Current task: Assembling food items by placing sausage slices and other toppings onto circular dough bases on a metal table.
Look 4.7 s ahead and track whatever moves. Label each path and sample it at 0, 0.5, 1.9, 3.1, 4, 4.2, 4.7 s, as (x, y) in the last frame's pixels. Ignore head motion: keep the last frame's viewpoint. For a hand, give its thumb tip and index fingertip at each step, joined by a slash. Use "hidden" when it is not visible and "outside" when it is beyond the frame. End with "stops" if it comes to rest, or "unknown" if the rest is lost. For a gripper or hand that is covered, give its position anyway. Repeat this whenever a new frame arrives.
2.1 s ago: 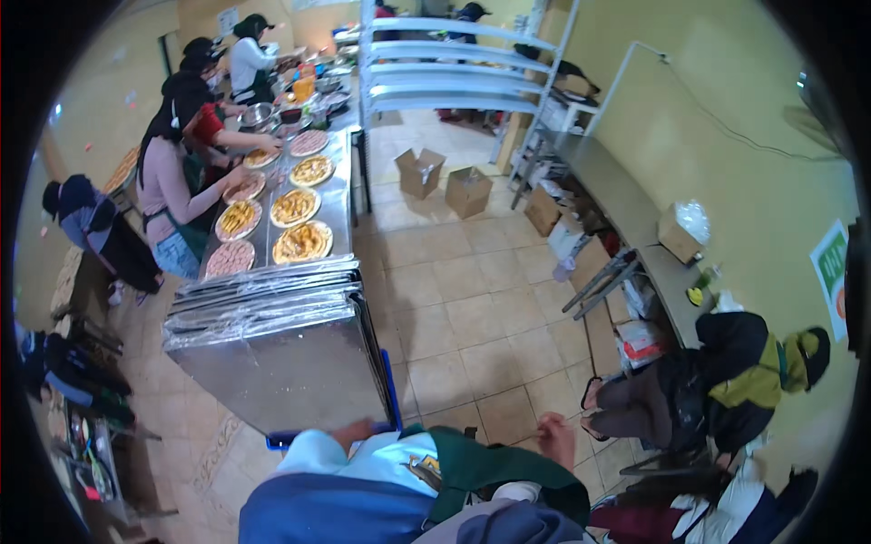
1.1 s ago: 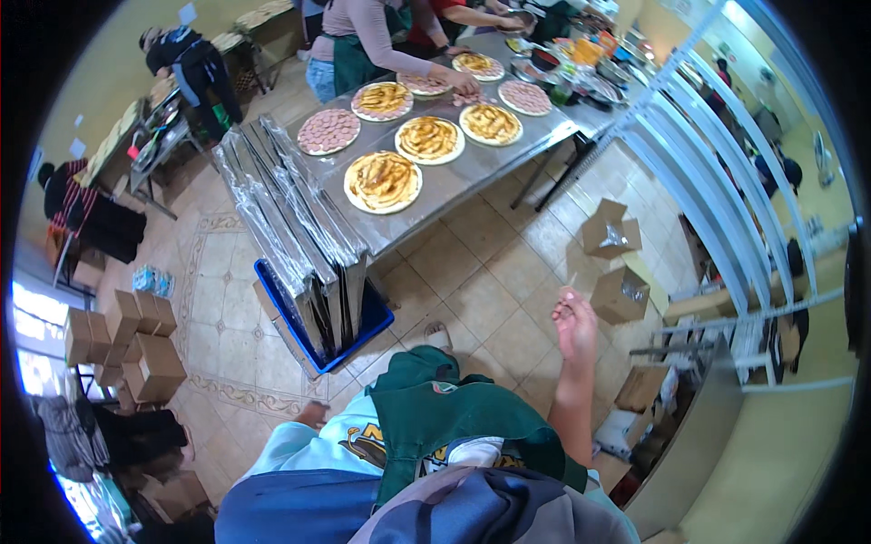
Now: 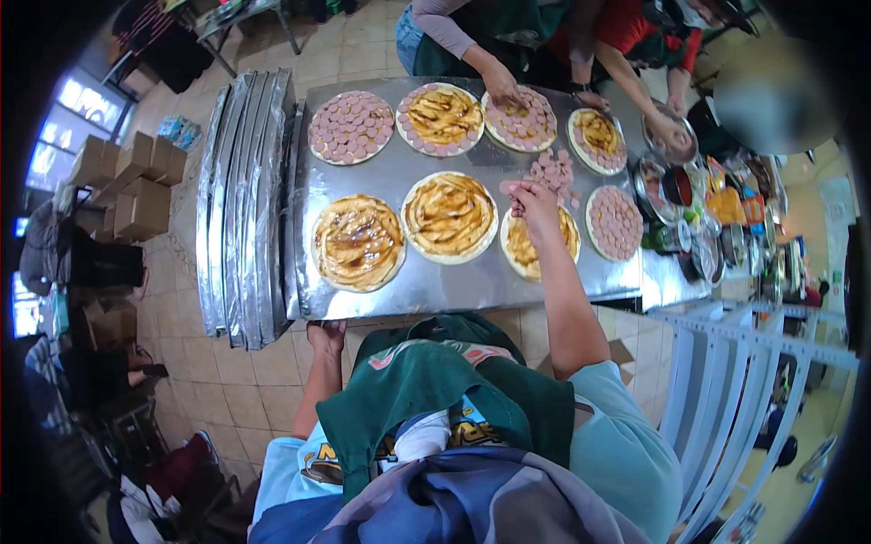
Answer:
handful of pink sausage slices: (512, 188) (490, 120) (494, 118) (477, 112) (485, 114) hidden hidden
left hand: (311, 313)/(321, 306) (298, 304)/(307, 285) (299, 318)/(316, 319) (299, 320)/(314, 326) (303, 321)/(314, 324) (301, 324)/(311, 332) (302, 323)/(312, 323)
right hand: (512, 188)/(509, 187) (487, 126)/(489, 125) (494, 116)/(494, 109) (484, 108)/(480, 107) (497, 127)/(491, 116) (507, 150)/(502, 141) (511, 188)/(518, 160)

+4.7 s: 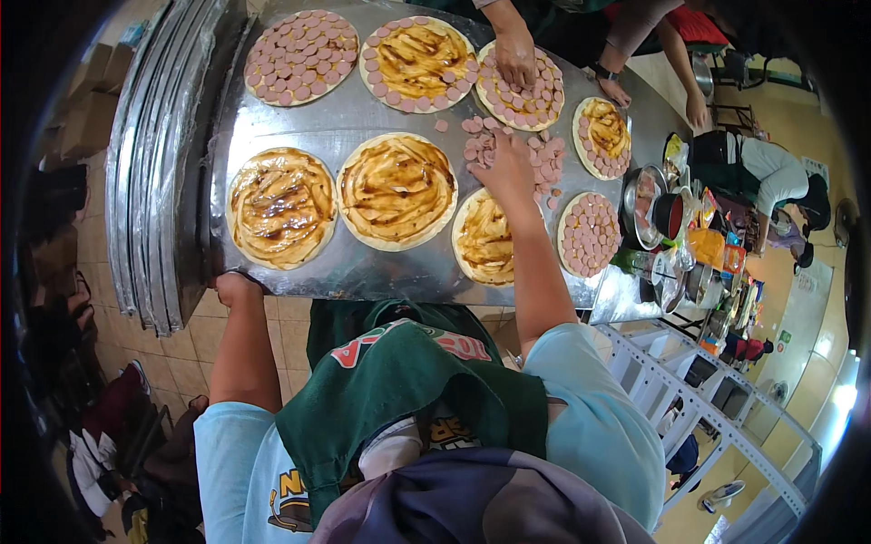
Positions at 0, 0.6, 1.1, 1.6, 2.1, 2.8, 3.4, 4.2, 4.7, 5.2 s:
handful of pink sausage slices: (498, 141) (505, 145) (528, 157) (506, 148) (452, 36) (448, 21) (460, 32) (446, 25) (463, 22) (459, 27)
right hand: (477, 164)/(495, 132) (502, 144)/(498, 131) (533, 146)/(523, 139) (506, 136)/(500, 131) (442, 38)/(444, 36) (442, 11)/(441, 6) (452, 16)/(449, 11) (449, 21)/(447, 19) (458, 9)/(450, 8) (454, 29)/(454, 25)

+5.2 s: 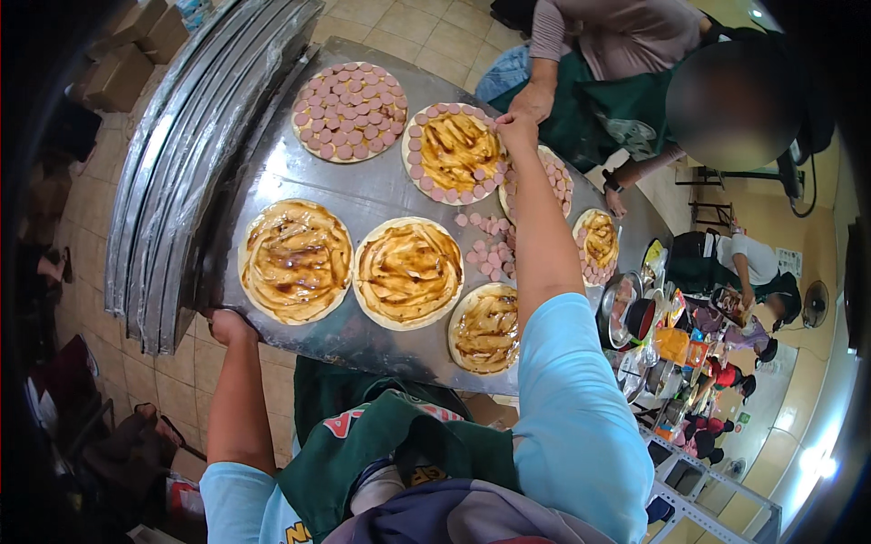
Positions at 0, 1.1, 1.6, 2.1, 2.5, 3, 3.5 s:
handful of pink sausage slices: (501, 125) (515, 141) (515, 146) (512, 148) (510, 142) (492, 126) (517, 180)
right hand: (496, 127)/(496, 122) (514, 138)/(513, 134) (518, 142)/(514, 135) (513, 147)/(515, 139) (509, 142)/(509, 141) (494, 123)/(493, 118) (519, 182)/(517, 175)

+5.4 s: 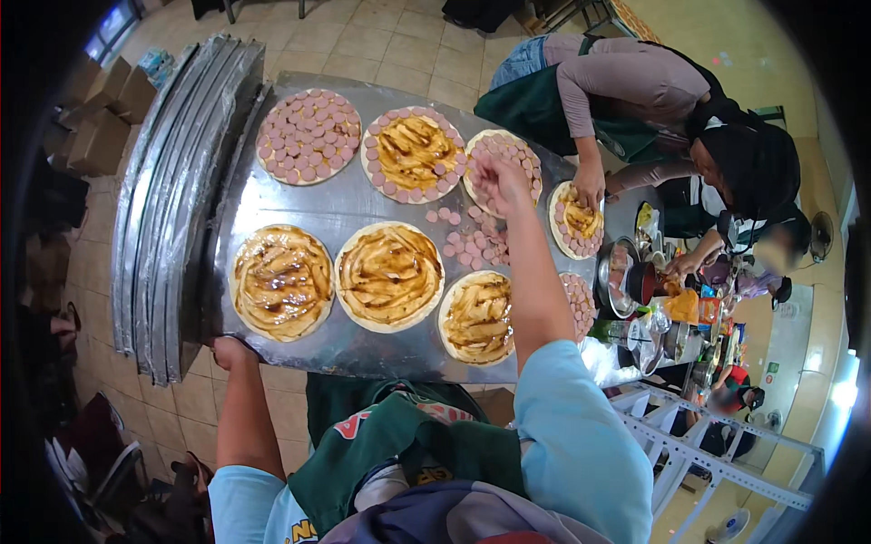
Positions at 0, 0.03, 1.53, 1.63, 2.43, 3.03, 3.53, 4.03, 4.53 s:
handful of pink sausage slices: (482, 174) (481, 169) (463, 150) (452, 145) (442, 127) (444, 123) hidden hidden hidden
right hand: (488, 159)/(483, 159) (483, 156)/(479, 155) (458, 150)/(456, 140) (455, 146)/(453, 136) (440, 130)/(439, 126) (441, 120)/(439, 118) (473, 226)/(471, 217) (458, 255)/(464, 235) (464, 245)/(466, 237)

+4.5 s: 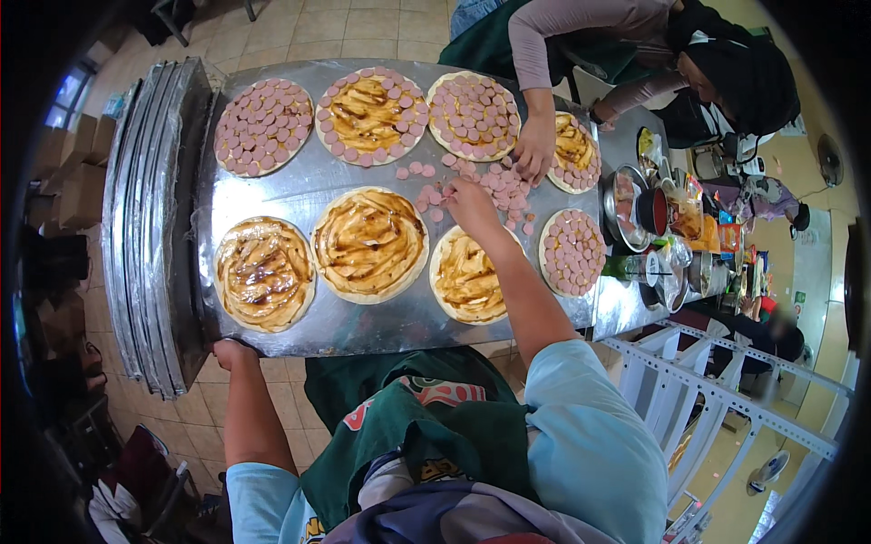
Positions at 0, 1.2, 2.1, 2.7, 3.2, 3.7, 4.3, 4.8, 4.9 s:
handful of pink sausage slices: (448, 192) (388, 71) (370, 73) (359, 81) (361, 77) (356, 75) (346, 77) (335, 87) (342, 89)
right hand: (450, 198)/(451, 189) (388, 67)/(383, 63) (368, 74)/(367, 72) (359, 82)/(361, 77) (363, 79)/(369, 75) (357, 73)/(360, 69) (349, 76)/(338, 68) (345, 89)/(326, 77) (347, 89)/(332, 81)

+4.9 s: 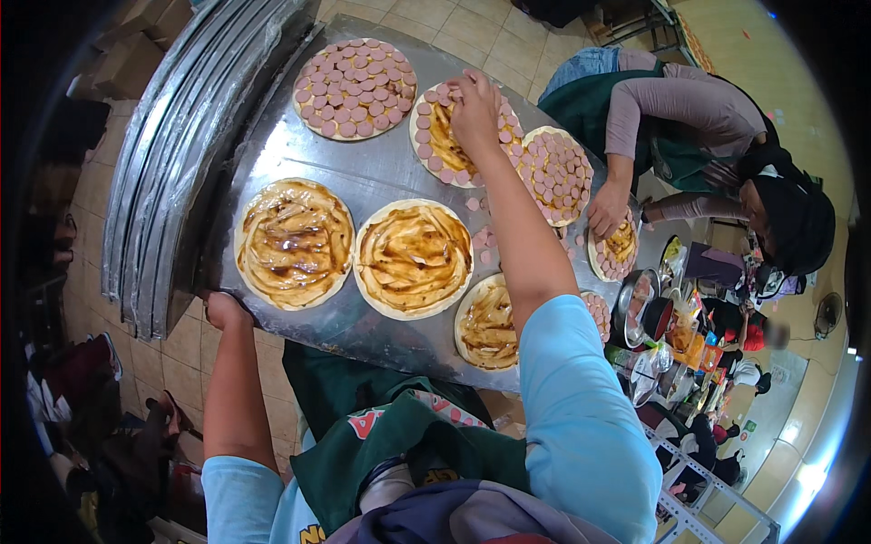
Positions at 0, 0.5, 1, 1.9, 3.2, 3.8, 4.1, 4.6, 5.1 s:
handful of pink sausage slices: hidden hidden (480, 236) (497, 212) (454, 115) (462, 125) (452, 133) (453, 130) hidden
right hand: (459, 95)/(448, 79) (534, 170)/(529, 159) (482, 245)/(483, 224) (509, 199)/(501, 195) (444, 117)/(451, 111) (459, 126)/(457, 115) (453, 135)/(451, 127) (455, 134)/(454, 127) (498, 164)/(497, 161)

